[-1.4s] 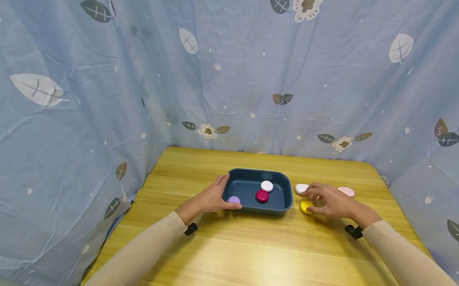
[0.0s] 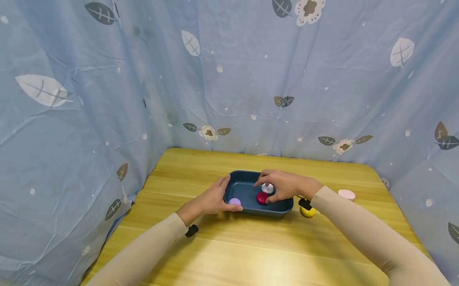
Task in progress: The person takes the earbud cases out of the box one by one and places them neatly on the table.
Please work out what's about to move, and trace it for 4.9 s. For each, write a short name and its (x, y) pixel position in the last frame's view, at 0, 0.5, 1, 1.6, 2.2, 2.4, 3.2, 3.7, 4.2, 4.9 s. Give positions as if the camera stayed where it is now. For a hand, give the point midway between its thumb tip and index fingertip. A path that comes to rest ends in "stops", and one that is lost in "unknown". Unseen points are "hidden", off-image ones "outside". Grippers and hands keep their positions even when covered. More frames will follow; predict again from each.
crimson earbud case: (263, 198) (262, 198) (262, 197) (260, 192) (273, 186) (281, 187) (317, 196) (329, 205) (332, 210) (331, 210)
right hand: (258, 196) (256, 201) (258, 202) (255, 196) (269, 189) (277, 190) (313, 200) (323, 208) (326, 213) (324, 208)

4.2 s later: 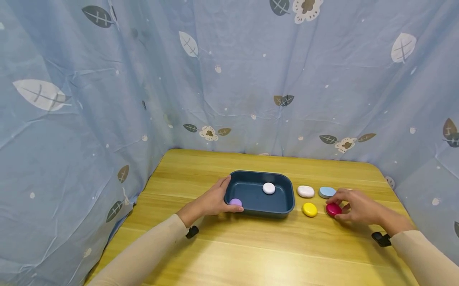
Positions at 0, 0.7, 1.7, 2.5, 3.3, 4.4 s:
round white earbud case: (268, 188) (268, 188) (268, 188) (268, 188) (259, 192) (257, 191)
right hand: (328, 213) (326, 208) (282, 187) (262, 192) (255, 195) (253, 195)

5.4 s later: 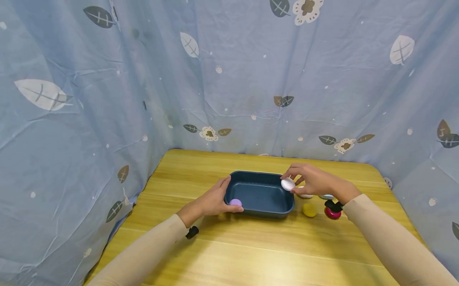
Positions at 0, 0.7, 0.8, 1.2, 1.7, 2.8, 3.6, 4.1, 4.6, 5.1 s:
round white earbud case: (288, 184) (330, 193) (335, 196) (351, 203) (355, 209) stops
right hand: (285, 188) (326, 196) (332, 198) (348, 206) (351, 213) (344, 205) (290, 193) (255, 195) (240, 201) (233, 206)

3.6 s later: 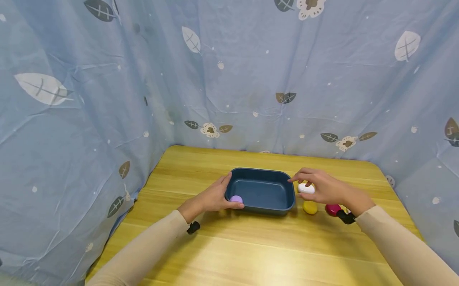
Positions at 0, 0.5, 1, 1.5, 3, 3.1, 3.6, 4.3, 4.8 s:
purple earbud case: (236, 200) (236, 200) (236, 200) (236, 201) (244, 193) (247, 191) (269, 191) (302, 203) (311, 216)
right hand: (291, 190) (256, 192) (241, 198) (234, 202) (241, 195) (244, 194) (266, 194) (299, 207) (308, 218)

